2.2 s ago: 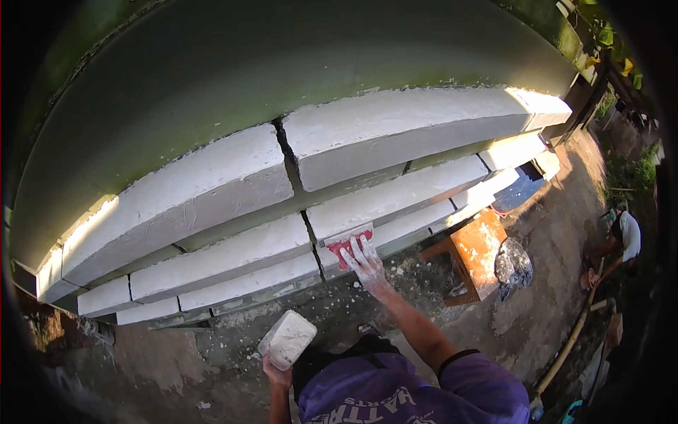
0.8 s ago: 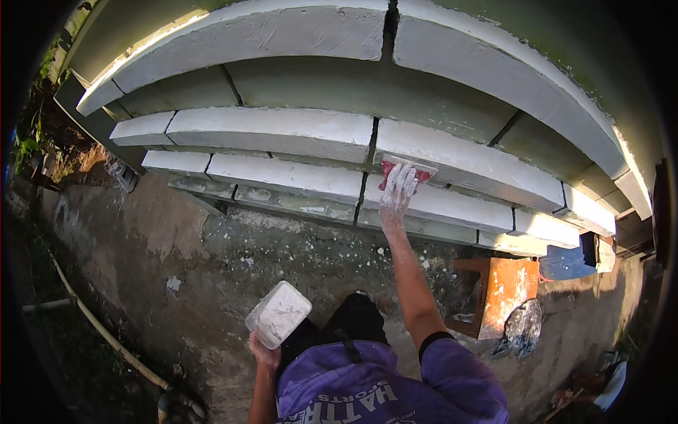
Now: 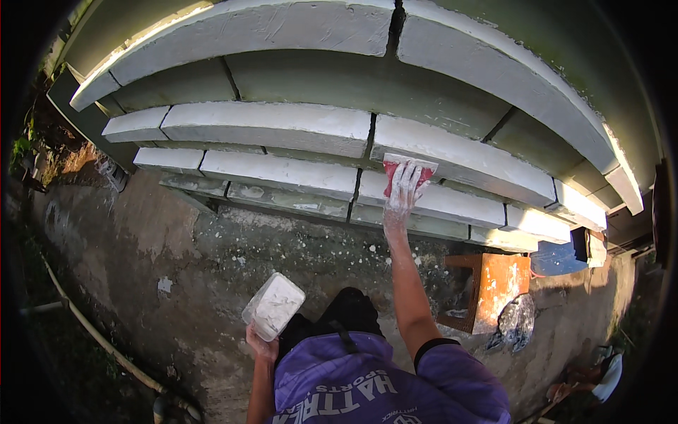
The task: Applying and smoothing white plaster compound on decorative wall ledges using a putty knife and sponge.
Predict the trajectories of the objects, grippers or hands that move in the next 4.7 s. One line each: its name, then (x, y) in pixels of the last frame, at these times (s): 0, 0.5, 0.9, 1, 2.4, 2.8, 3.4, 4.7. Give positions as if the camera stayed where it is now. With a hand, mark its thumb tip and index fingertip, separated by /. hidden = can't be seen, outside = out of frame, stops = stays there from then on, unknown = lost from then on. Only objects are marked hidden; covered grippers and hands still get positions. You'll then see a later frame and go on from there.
red putty knife: (409, 170) (428, 175) (385, 203) (388, 190) (417, 174) (404, 202) (426, 209) (470, 207)
clear plastic tub of white plaster: (273, 305) (271, 308) (269, 306) (268, 306) (259, 307) (263, 306) (270, 307) (292, 297)
left hand: (250, 321)/(261, 307) (248, 325)/(258, 310) (245, 323)/(256, 308) (245, 325)/(255, 309) (236, 326)/(246, 309) (240, 324)/(251, 307) (246, 324)/(257, 307) (269, 314)/(277, 297)
right hand: (393, 189)/(400, 169) (410, 197)/(418, 176) (380, 222)/(382, 201) (380, 214)/(383, 191) (406, 197)/(410, 175) (401, 224)/(401, 204) (423, 229)/(425, 211) (459, 227)/(465, 212)

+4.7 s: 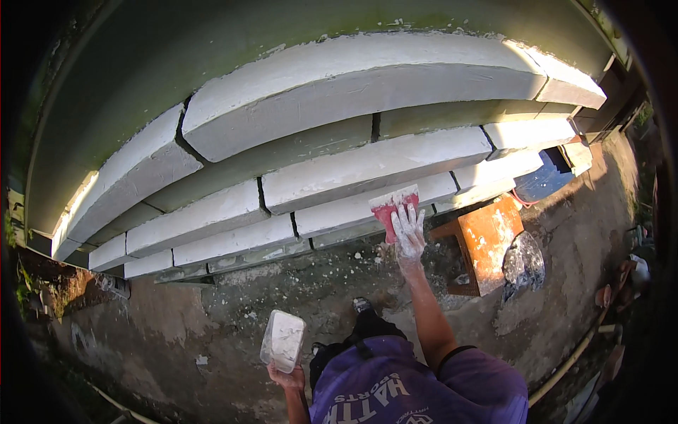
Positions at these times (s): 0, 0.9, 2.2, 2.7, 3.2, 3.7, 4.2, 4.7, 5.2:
red putty knife: (395, 206) (399, 215) (477, 157) (360, 174) (464, 155) (327, 184) (403, 174) (336, 175) (303, 199)
clear plastic tub of white plaster: (283, 340) (288, 326) (288, 318) (292, 323) (282, 330) (286, 331) (287, 331) (285, 337) (285, 341)
left hand: (269, 362)/(273, 345) (273, 349)/(275, 332) (274, 339)/(277, 323) (277, 346)/(280, 328) (271, 350)/(271, 336) (276, 352)/(276, 337) (275, 355)/(275, 335) (275, 363)/(274, 342) (276, 364)/(276, 348)
right hand: (393, 229)/(390, 214) (398, 229)/(394, 214) (479, 155)/(484, 137) (342, 186)/(343, 162) (448, 172)/(451, 149) (311, 205)/(315, 180) (387, 193)/(389, 171) (338, 201)/(329, 179) (321, 215)/(304, 198)

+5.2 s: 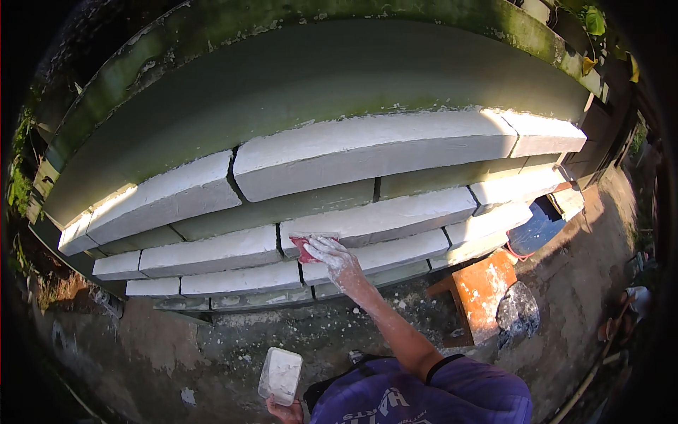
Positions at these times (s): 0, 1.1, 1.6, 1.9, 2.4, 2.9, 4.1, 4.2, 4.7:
red putty knife: (312, 245) (457, 214) (292, 265) (301, 280) (309, 243) (303, 228) (424, 319) (420, 331) (399, 350)
clear plastic tub of white plaster: (281, 375) (269, 382) (271, 385) (273, 391) (269, 398) (273, 414) (296, 376) (309, 374) (341, 388)
left hand: (270, 395)/(271, 382) (265, 399)/(263, 389) (265, 404)/(263, 393) (266, 413)/(264, 399) (267, 422)/(262, 406) outside/(267, 423) (284, 396)/(285, 383) (294, 394)/(295, 380) (319, 404)/(314, 385)
right hand: (326, 259)/(313, 244) (450, 225)/(454, 209) (298, 281)/(286, 264) (320, 286)/(304, 274) (306, 260)/(298, 243) (316, 238)/(300, 232) (429, 320)/(433, 313) (427, 332)/(431, 325) (408, 355)/(415, 342)

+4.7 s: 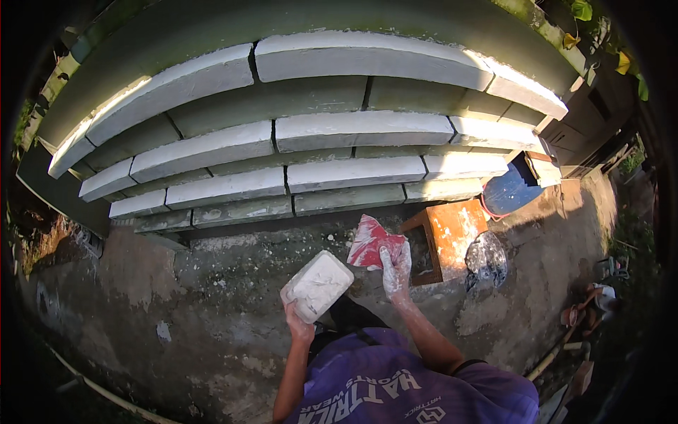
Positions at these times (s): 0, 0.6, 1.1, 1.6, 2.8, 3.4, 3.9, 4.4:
red putty knife: (375, 244) (391, 179) (374, 166) (391, 165) (377, 176) (391, 144) (387, 151) (379, 158)
clear plastic tub of white plaster: (317, 286) (294, 300) (296, 291) (297, 294) (285, 305) (281, 308) stops
left hand: (294, 302)/(290, 283) (281, 319)/(276, 304) (287, 313)/(280, 298) (289, 315)/(281, 300) (277, 326)/(270, 311) (273, 332)/(267, 316) stops
right hand: (383, 249)/(391, 239) (393, 186)/(398, 176) (378, 170)/(379, 163) (394, 172)/(396, 165) (376, 187)/(384, 173) (377, 155)/(391, 142) (386, 172)/(380, 155) (378, 176)/(374, 162)

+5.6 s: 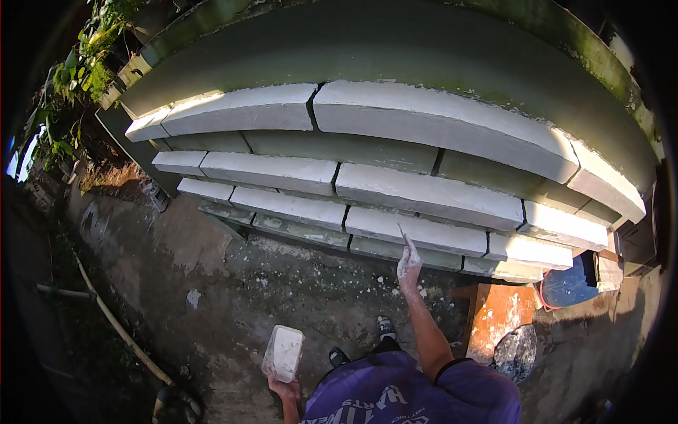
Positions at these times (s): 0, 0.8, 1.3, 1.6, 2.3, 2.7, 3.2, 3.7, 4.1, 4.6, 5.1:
red putty knife: (405, 237) (415, 217) (413, 213) (404, 234) (414, 200) (376, 209) (370, 200) (382, 262) (402, 244) (395, 205) (383, 234)
clear plastic tub of white plaster: (283, 353) (283, 356) (280, 366) (282, 367) (279, 364) (275, 369) (273, 364) (271, 361) (273, 353) (268, 361) (268, 358)
left hand: (272, 373)/(269, 357) (273, 378)/(270, 361) (273, 390)/(268, 373) (275, 390)/(270, 372) (273, 388)/(269, 372) (271, 392)/(266, 375) (266, 382)/(264, 369) (265, 380)/(265, 370) (267, 377)/(261, 360) (263, 384)/(255, 366) (261, 382)/(254, 365)
right hand: (405, 249)/(406, 234) (411, 234)/(408, 217) (408, 227)/(406, 212) (403, 245)/(401, 232) (407, 217)/(409, 192) (376, 232)/(370, 206) (357, 220)/(363, 194) (387, 261)/(387, 255) (399, 259)/(405, 251) (381, 218)/(385, 206) (376, 247)/(378, 235)

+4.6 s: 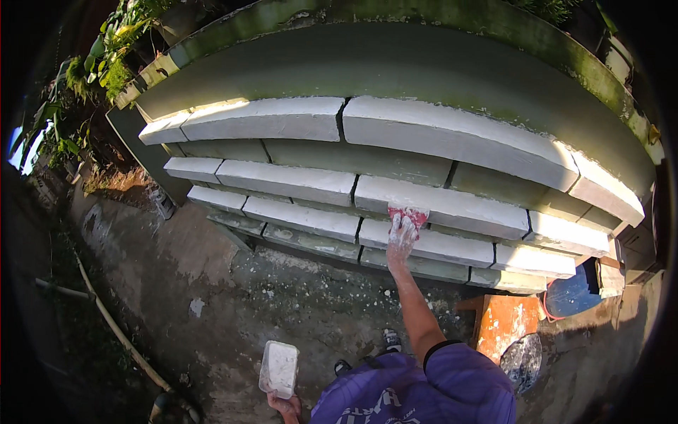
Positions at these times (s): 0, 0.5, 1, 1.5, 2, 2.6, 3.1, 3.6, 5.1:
red putty knife: (408, 216) (395, 245) (437, 210) (371, 211) (388, 203) (429, 210) (442, 208) (386, 201) (412, 202)
right hand: (394, 229)/(398, 217) (388, 258)/(390, 246) (429, 233)/(438, 211) (370, 227)/(365, 210) (380, 218)/(381, 199) (420, 222)/(421, 203) (429, 225)/(428, 207) (379, 214)/(375, 197) (415, 218)/(404, 201)

